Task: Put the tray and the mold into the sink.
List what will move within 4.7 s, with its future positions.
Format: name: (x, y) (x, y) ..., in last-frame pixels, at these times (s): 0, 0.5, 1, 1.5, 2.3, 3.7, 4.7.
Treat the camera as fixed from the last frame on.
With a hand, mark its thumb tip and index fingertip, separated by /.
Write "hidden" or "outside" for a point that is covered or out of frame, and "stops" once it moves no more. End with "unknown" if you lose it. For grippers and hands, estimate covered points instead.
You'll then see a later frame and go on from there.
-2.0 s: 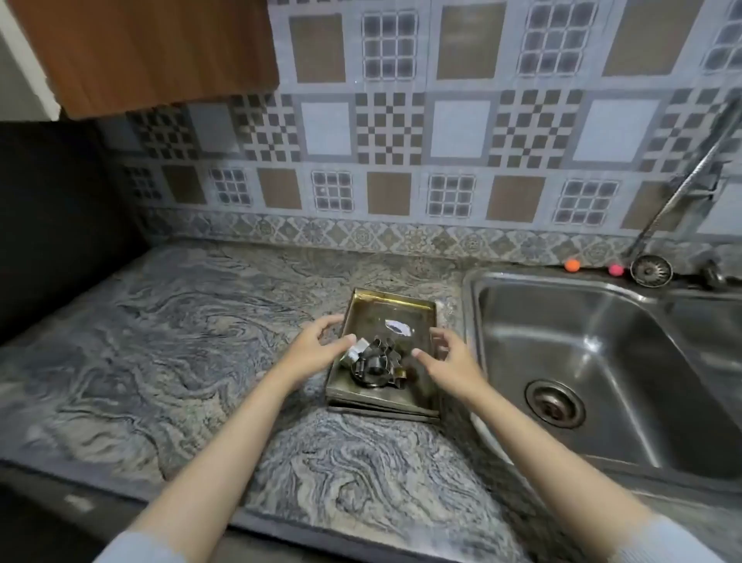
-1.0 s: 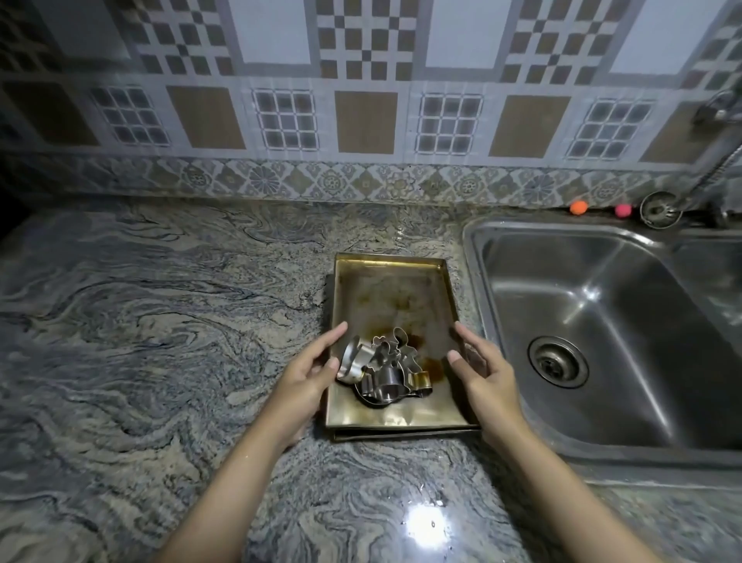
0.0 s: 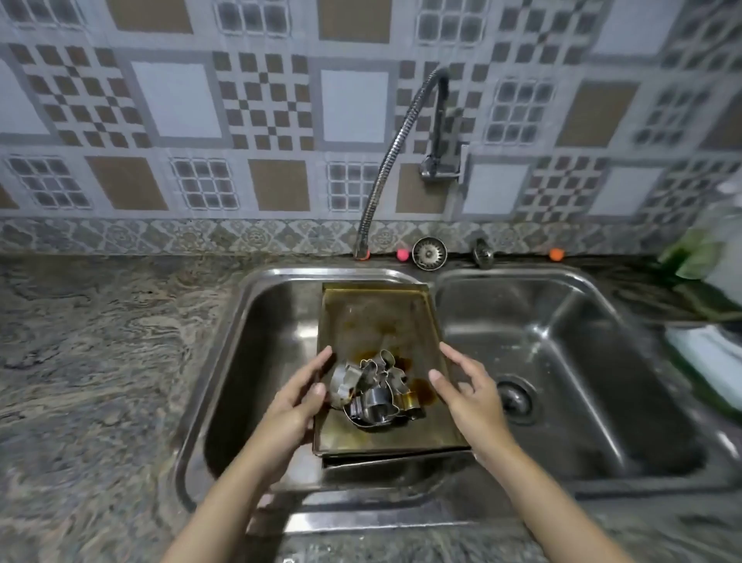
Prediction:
brass-colored baking tray: (383, 364) (510, 351) (551, 366) (538, 381) (540, 383) (548, 380) (545, 371)
stained brass-colored baking tray: (388, 459) (519, 431) hidden hidden hidden hidden hidden
brass-colored baking tray: (388, 464) (513, 437) hidden hidden hidden hidden hidden
bunch of metal cookie cutter molds: (373, 391) (510, 370) (563, 381) (551, 396) (561, 401) (620, 446) (636, 433)
left hand: (328, 385)/(334, 349) (461, 357)/(461, 324) (516, 380)/(511, 352) (501, 394)/(500, 374) (501, 390)/(494, 369) (563, 461)/(561, 436) (507, 406)/(503, 385)
right hand: (426, 373)/(434, 342) (546, 367)/(555, 341) (577, 375)/(575, 361) (557, 385)/(559, 379) (560, 387)/(562, 367) (597, 473)/(566, 434) (569, 411)/(554, 385)

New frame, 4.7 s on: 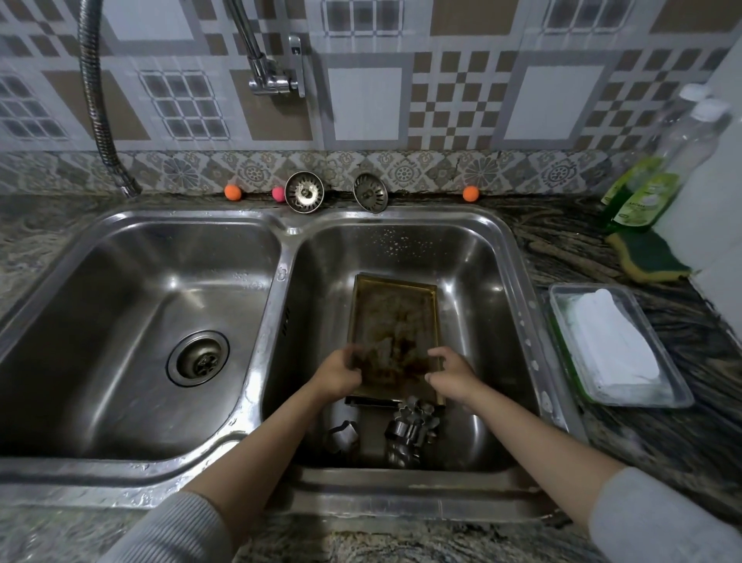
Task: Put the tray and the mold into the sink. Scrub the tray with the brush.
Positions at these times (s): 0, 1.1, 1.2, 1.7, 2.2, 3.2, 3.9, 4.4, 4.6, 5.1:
brass-colored baking tray: (394, 337) (400, 329) (402, 328) (401, 313) (416, 313) (370, 277) (413, 285) (371, 259) (414, 295) (418, 295)
white scrub brush with green bristles: (611, 341) (601, 339) (602, 334) (440, 288) (410, 299) (398, 306) (384, 259) (384, 299) (425, 231) (395, 238)
left hand: (354, 373)/(363, 348) (374, 333)/(371, 308) (373, 332)/(371, 303) (354, 321)/(358, 283) (361, 312)/(367, 280) (321, 287)/(320, 251) (360, 290)/(363, 256) (320, 278)/(318, 245) (361, 299)/(366, 267) (364, 295)/(369, 262)
right hand: (429, 381)/(427, 350) (606, 324)/(602, 299) (612, 316)/(608, 291) (453, 264)/(441, 232) (399, 303)/(406, 248) (390, 309)/(405, 253) (376, 261)/(390, 204) (374, 301)/(394, 242) (415, 219)/(441, 181) (390, 233)/(412, 187)

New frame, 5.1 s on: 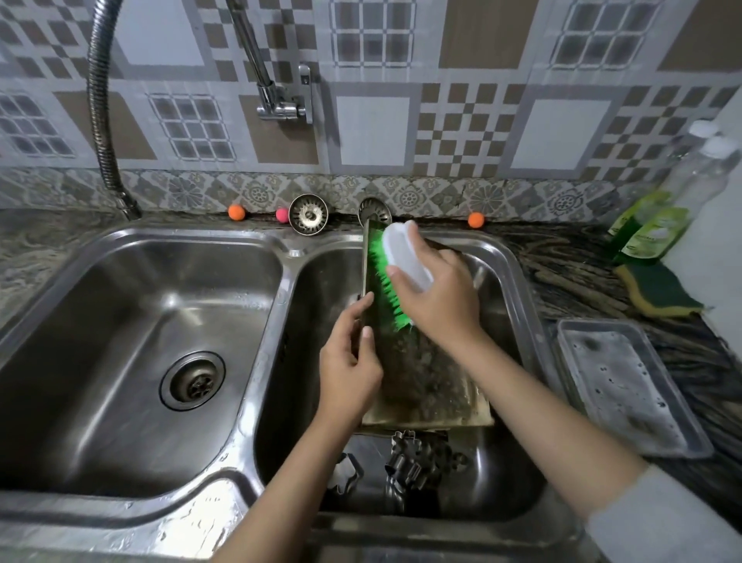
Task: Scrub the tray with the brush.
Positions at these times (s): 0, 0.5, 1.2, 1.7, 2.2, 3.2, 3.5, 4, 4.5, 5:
brass-colored baking tray: (423, 333) (406, 320) (368, 293) (405, 328) (401, 321) (385, 324) (384, 319) (416, 327) (427, 323) (423, 318)
white scrub brush with green bristles: (400, 269) (433, 285) (412, 309) (389, 306) (432, 301) (485, 286) (472, 296) (490, 303) (464, 302) (462, 302)
left hand: (367, 328)/(372, 294) (362, 322)/(367, 290) (344, 313)/(334, 280) (366, 330)/(363, 300) (350, 328)/(348, 295) (326, 332)/(330, 303) (321, 335)/(324, 305) (348, 330)/(356, 309) (446, 363)/(440, 293) (387, 338)/(381, 293)
right hand: (395, 264)/(418, 218) (421, 273)/(448, 241) (403, 306)/(428, 262) (383, 302)/(403, 253) (418, 299)/(440, 253) (482, 297)/(471, 278) (464, 296)/(463, 262) (454, 315)/(460, 275) (456, 281)/(446, 258) (442, 302)/(478, 238)

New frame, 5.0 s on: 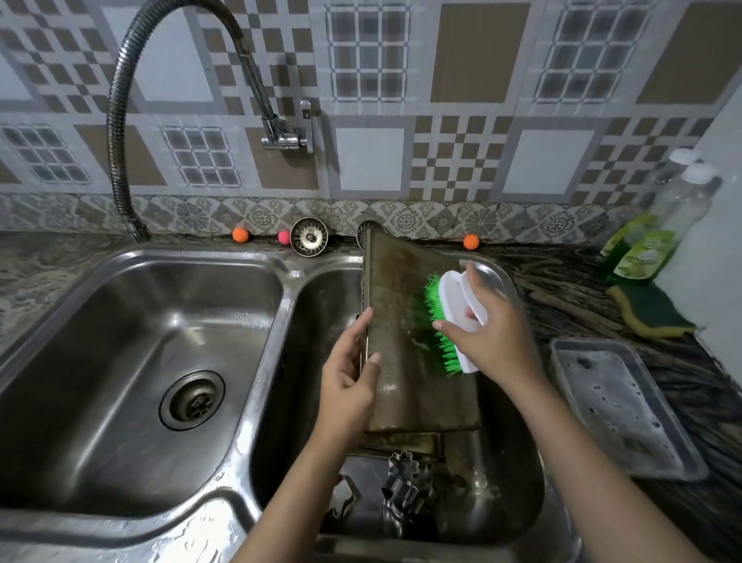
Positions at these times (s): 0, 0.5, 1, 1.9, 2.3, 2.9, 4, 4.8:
brass-colored baking tray: (415, 337) (392, 329) (418, 351) (361, 300) (385, 316) (405, 324) (263, 372) (178, 389)
white scrub brush with green bristles: (454, 320) (406, 361) (435, 292) (372, 354) (381, 329) (439, 317) (378, 334) (282, 376)
left hand: (381, 356)/(375, 312) (360, 351)/(350, 313) (382, 360)/(381, 318) (326, 324)/(312, 285) (350, 338)/(343, 299) (399, 370)/(390, 308) (209, 368)/(219, 339) (147, 384)/(161, 368)
right hand: (435, 320)/(469, 259) (395, 370)/(414, 291) (425, 282)/(455, 235) (363, 365)/(383, 294) (371, 335)/(397, 271) (399, 318)/(405, 284) (358, 335)/(374, 273) (266, 374)/(294, 328)

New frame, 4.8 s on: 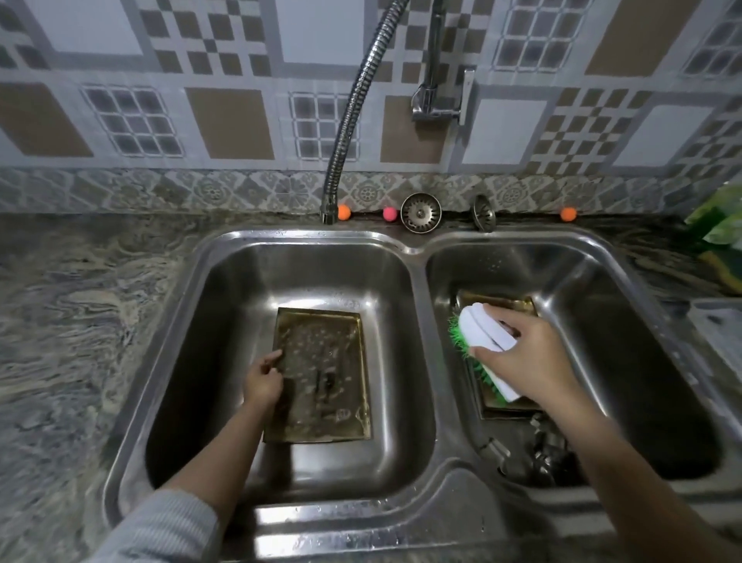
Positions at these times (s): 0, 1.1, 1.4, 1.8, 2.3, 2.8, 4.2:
brass-colored baking tray: (320, 374) (341, 377) stops
stained brass-colored baking tray: (501, 352) (489, 351) (501, 343) (514, 318) (544, 327) (538, 313) (521, 281)
white scrub brush with green bristles: (487, 351) (736, 346) outside (730, 333) (680, 324) (609, 293) (567, 313)
left hand: (275, 371)/(282, 354) (495, 354)/(491, 342) (522, 338)/(520, 313) (539, 319)/(541, 285) (563, 323)/(573, 296) (554, 308)/(568, 279) (520, 294)/(527, 269)
right hand: (472, 350)/(485, 305) (722, 351)/(739, 298) (739, 338)/outside (727, 344)/outside (672, 320)/(687, 267) (601, 291)/(617, 250) (561, 308)/(574, 260)

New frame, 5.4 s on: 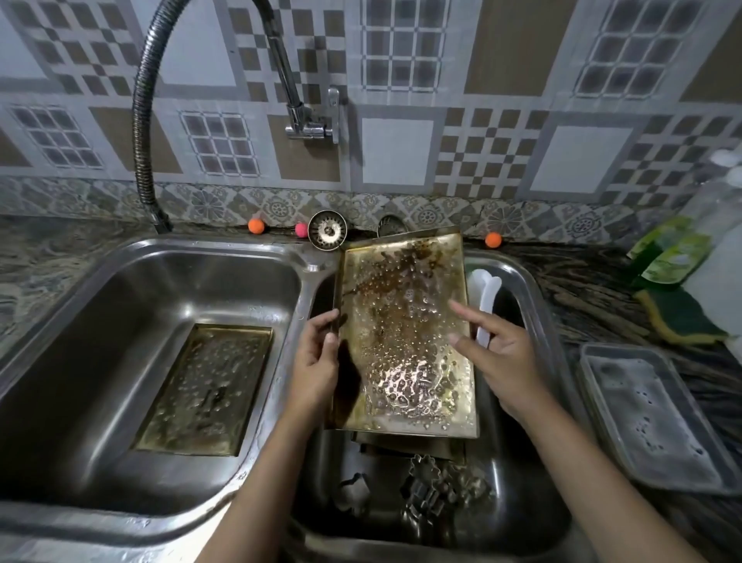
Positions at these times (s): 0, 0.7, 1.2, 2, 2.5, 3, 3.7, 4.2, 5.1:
stained brass-colored baking tray: (405, 334) (401, 358) (420, 362) (421, 349) (427, 364) (413, 338) (409, 367) (364, 385) (218, 375)
white scrub brush with green bristles: (483, 304) (456, 327) (436, 339) (460, 297) (439, 294) (458, 324) (490, 322) (468, 326) (383, 394)
left hand: (336, 335)/(344, 316) (398, 393)/(408, 320) (386, 355)/(381, 313) (391, 335)/(391, 294) (397, 349)/(403, 308) (408, 373)/(409, 309) (375, 352)/(365, 327) (298, 373)/(310, 345) (177, 371)/(182, 353)
right hand: (442, 338)/(446, 303) (434, 332)/(483, 277) (420, 339)/(449, 280) (450, 288)/(485, 252) (430, 284)/(467, 245) (428, 337)/(435, 296) (449, 327)/(461, 293) (438, 328)/(450, 293) (364, 392)/(409, 348)

